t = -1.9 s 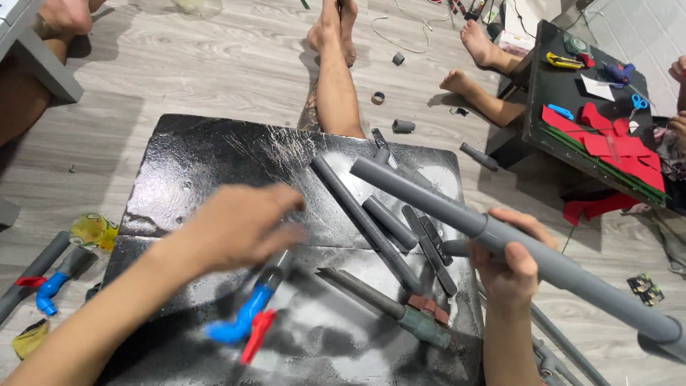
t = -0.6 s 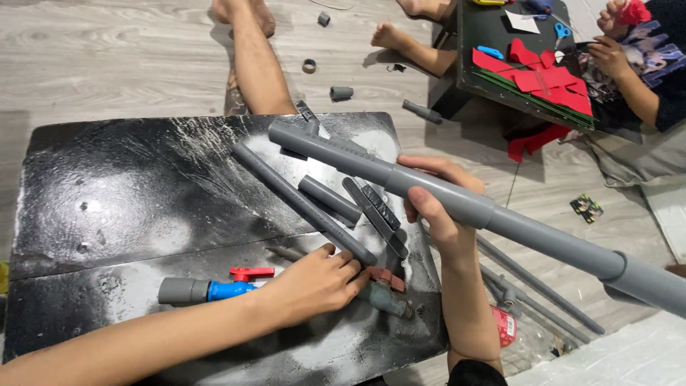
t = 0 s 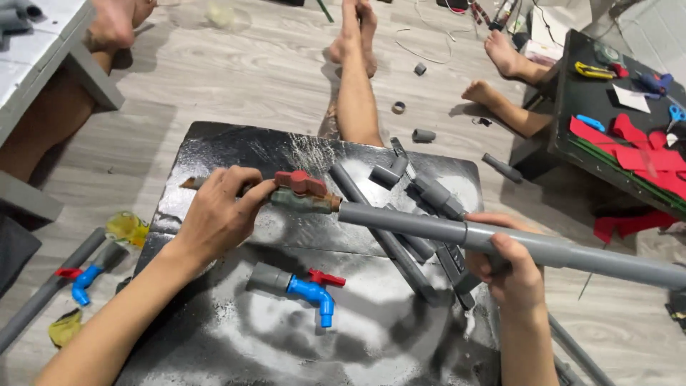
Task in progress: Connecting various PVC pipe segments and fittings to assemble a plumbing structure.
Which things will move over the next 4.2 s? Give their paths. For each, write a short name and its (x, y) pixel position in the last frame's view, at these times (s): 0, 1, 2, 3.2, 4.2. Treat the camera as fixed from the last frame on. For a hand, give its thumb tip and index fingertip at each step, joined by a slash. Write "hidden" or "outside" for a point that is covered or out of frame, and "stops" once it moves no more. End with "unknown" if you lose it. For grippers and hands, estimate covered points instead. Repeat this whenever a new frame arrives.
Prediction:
long gray PVC pipe assembly with tee joints: (547, 251) (537, 242) (536, 242) (544, 215) (607, 231)
old green valve on a pointed pipe: (268, 195) (255, 199) (267, 201) (262, 203) (262, 209)
left hand: (264, 188)/(277, 178) (246, 192)/(275, 186) (269, 193)/(274, 180) (260, 211)/(268, 196) outside
right hand: (502, 236)/(469, 217) (501, 237)/(471, 212) (501, 233)/(469, 208) (486, 206)/(486, 202) (558, 205)/(577, 194)

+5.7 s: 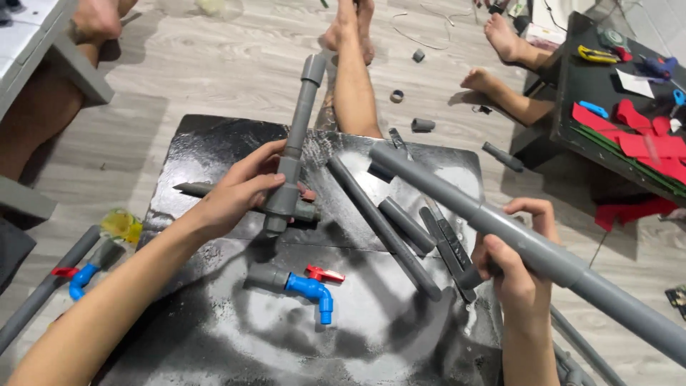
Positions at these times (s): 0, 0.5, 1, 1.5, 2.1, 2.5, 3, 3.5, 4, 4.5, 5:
long gray PVC pipe assembly with tee joints: (563, 268) (531, 281) (516, 295) (513, 291) (537, 271) (544, 270) (533, 269) (533, 265) (529, 265) (539, 268) (536, 246)
gray pipe with bulky reducer fitting: (292, 161) (245, 154) (241, 163) (239, 164) (214, 166) (273, 211) (262, 255) (284, 254) (288, 251) (244, 252) (215, 235)
small gray PVC coupling: (314, 69) (196, 77) (174, 131) (171, 135) (144, 91) (317, 196) (340, 255) (368, 257) (355, 262) (339, 267) (339, 267)
left hand: (281, 180)/(297, 143) (243, 165)/(256, 144) (246, 169)/(257, 163) (250, 173)/(258, 171) (201, 146)/(227, 127) (286, 218)/(295, 195) (341, 260)/(329, 236) (370, 263)/(361, 246) (365, 270)/(382, 245) (330, 252)/(341, 224) (304, 241)/(319, 213)
right hand: (497, 238)/(512, 212) (465, 270)/(446, 225) (446, 279)/(440, 230) (448, 277)/(442, 231) (479, 256)/(470, 216) (479, 240)/(475, 205) (468, 238)/(467, 205) (462, 233)/(463, 201) (460, 233)/(463, 198) (465, 243)/(454, 213) (476, 253)/(443, 231)

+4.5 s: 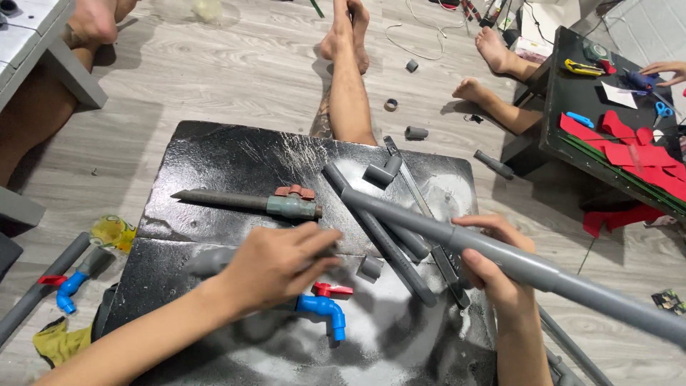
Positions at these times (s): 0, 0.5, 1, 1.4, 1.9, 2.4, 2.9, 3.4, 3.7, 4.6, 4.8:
long gray PVC pipe assembly with tee joints: (541, 274) (538, 253) (521, 256) (506, 268) (509, 266) (514, 260) (511, 252) (565, 230) (533, 223) (479, 286) (488, 284)
gray pipe with bulky reducer fitting: (247, 261) (218, 244) (203, 258) (202, 253) (202, 254) (202, 254) (207, 254) (270, 219) (358, 232) (367, 235) (368, 239)
left hand: (334, 260)/(344, 232) (309, 250)/(323, 222) (320, 263)/(335, 217) (312, 256)/(331, 215) (281, 251)/(294, 214) (277, 250)/(291, 220) (287, 248)/(302, 220) (213, 232)/(228, 199) (271, 244)/(285, 219) (241, 268)/(263, 226) (242, 268)/(262, 228)
right hand: (468, 251)/(456, 220) (479, 260)/(445, 238) (457, 264)/(429, 239) (435, 279)/(410, 247) (444, 271)/(417, 242) (451, 255)/(423, 230) (450, 244)/(419, 228) (525, 246)/(523, 230) (525, 237)/(528, 256) (453, 274)/(451, 267) (451, 260)/(457, 254)

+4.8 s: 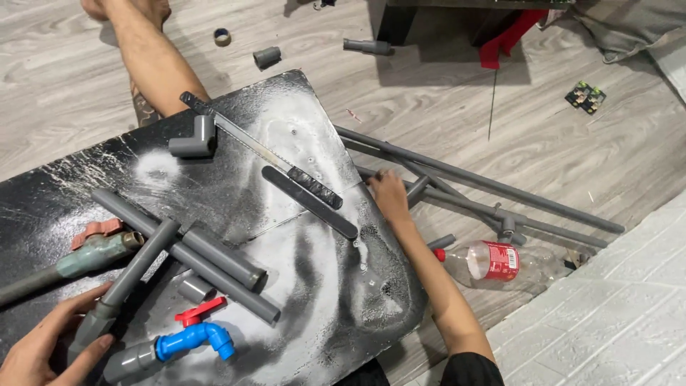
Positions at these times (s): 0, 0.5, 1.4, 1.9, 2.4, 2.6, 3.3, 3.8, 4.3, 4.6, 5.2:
gray pipe with bulky reducer fitting: (107, 308) (53, 353) outside stops
short gray stepped pipe piece: (368, 46) (368, 46) (368, 46) (368, 46) (446, 81) (434, 57) (391, 152) (244, 239) (85, 267) (1, 198) (124, 149)
black paint-stained low table: (177, 255) (177, 255) (167, 281) (167, 296) (195, 369) (188, 342) (201, 278) (139, 297) stops
left hand: (107, 348)/(107, 293) (114, 375)/(99, 312) outside outside outside outside outside (143, 332)/(85, 251) (51, 332)/(35, 304) outside (97, 175)/(104, 145)
right hand: (370, 187)/(374, 178) (381, 169)/(392, 149) (350, 208)/(350, 193) (374, 156)/(375, 163) (436, 90)/(442, 73) (424, 69)/(432, 58) (376, 163)/(373, 164) (218, 288)/(194, 259) (413, 189)/(412, 180) (407, 215)/(407, 202) (415, 220)/(416, 202)

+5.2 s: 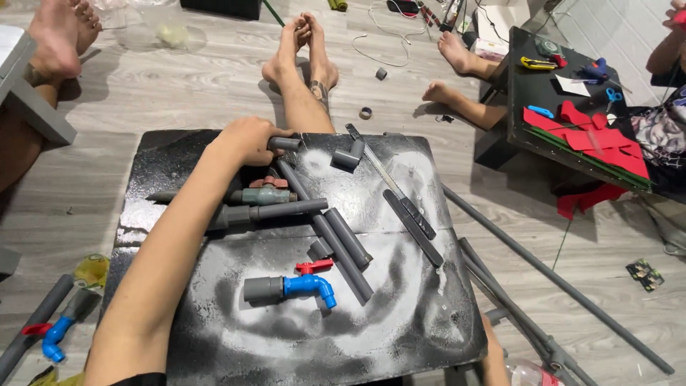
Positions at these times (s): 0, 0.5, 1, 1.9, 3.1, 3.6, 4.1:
long gray PVC pipe assembly with tee joints: hidden (546, 264) (470, 193) (406, 234) (386, 232) (396, 226) (396, 167)
short gray stepped pipe piece: (279, 143) (280, 152) (259, 153) (211, 204) (175, 191) (85, 149) (107, 73)
black paint-stained low table: (289, 238) (292, 242) (277, 256) stops
left hand: (276, 152)/(288, 135) (266, 159)/(295, 144) (255, 165)/(270, 129) (244, 208)/(263, 192) (228, 210)/(203, 186) (236, 217)/(209, 163) (312, 172)/(306, 138)
right hand: (467, 299)/(471, 284) (544, 281)/(553, 280) (460, 194)/(469, 167) (383, 234)/(382, 214) (388, 236)/(390, 212) (390, 233)/(401, 213) (379, 166)/(384, 162)

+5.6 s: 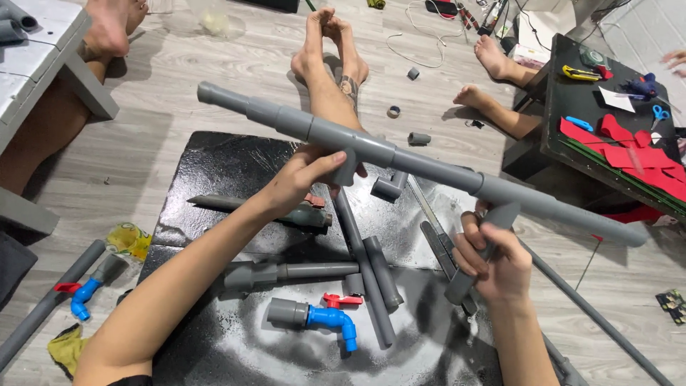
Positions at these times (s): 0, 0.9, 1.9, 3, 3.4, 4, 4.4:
long gray PVC pipe assembly with tee joints: (445, 174) (450, 203) (431, 196) (433, 210) (434, 215) (418, 259) (426, 243)
short gray stepped pipe piece: (230, 101) (215, 121) (191, 113) (215, 121) (222, 124) (213, 112) (196, 117)
left hand: (340, 152)/(355, 152) (267, 108)/(273, 95) (384, 201)/(386, 158) (311, 138)/(342, 129) (276, 109)/(274, 149) (279, 114)/(266, 140) (254, 101)/(262, 138)
right hand: (496, 225)/(480, 212) (496, 248)/(478, 235) (519, 247)/(494, 235) (492, 236)/(479, 206) (482, 244)/(474, 209) (444, 293)/(459, 291) (457, 291)/(477, 264)

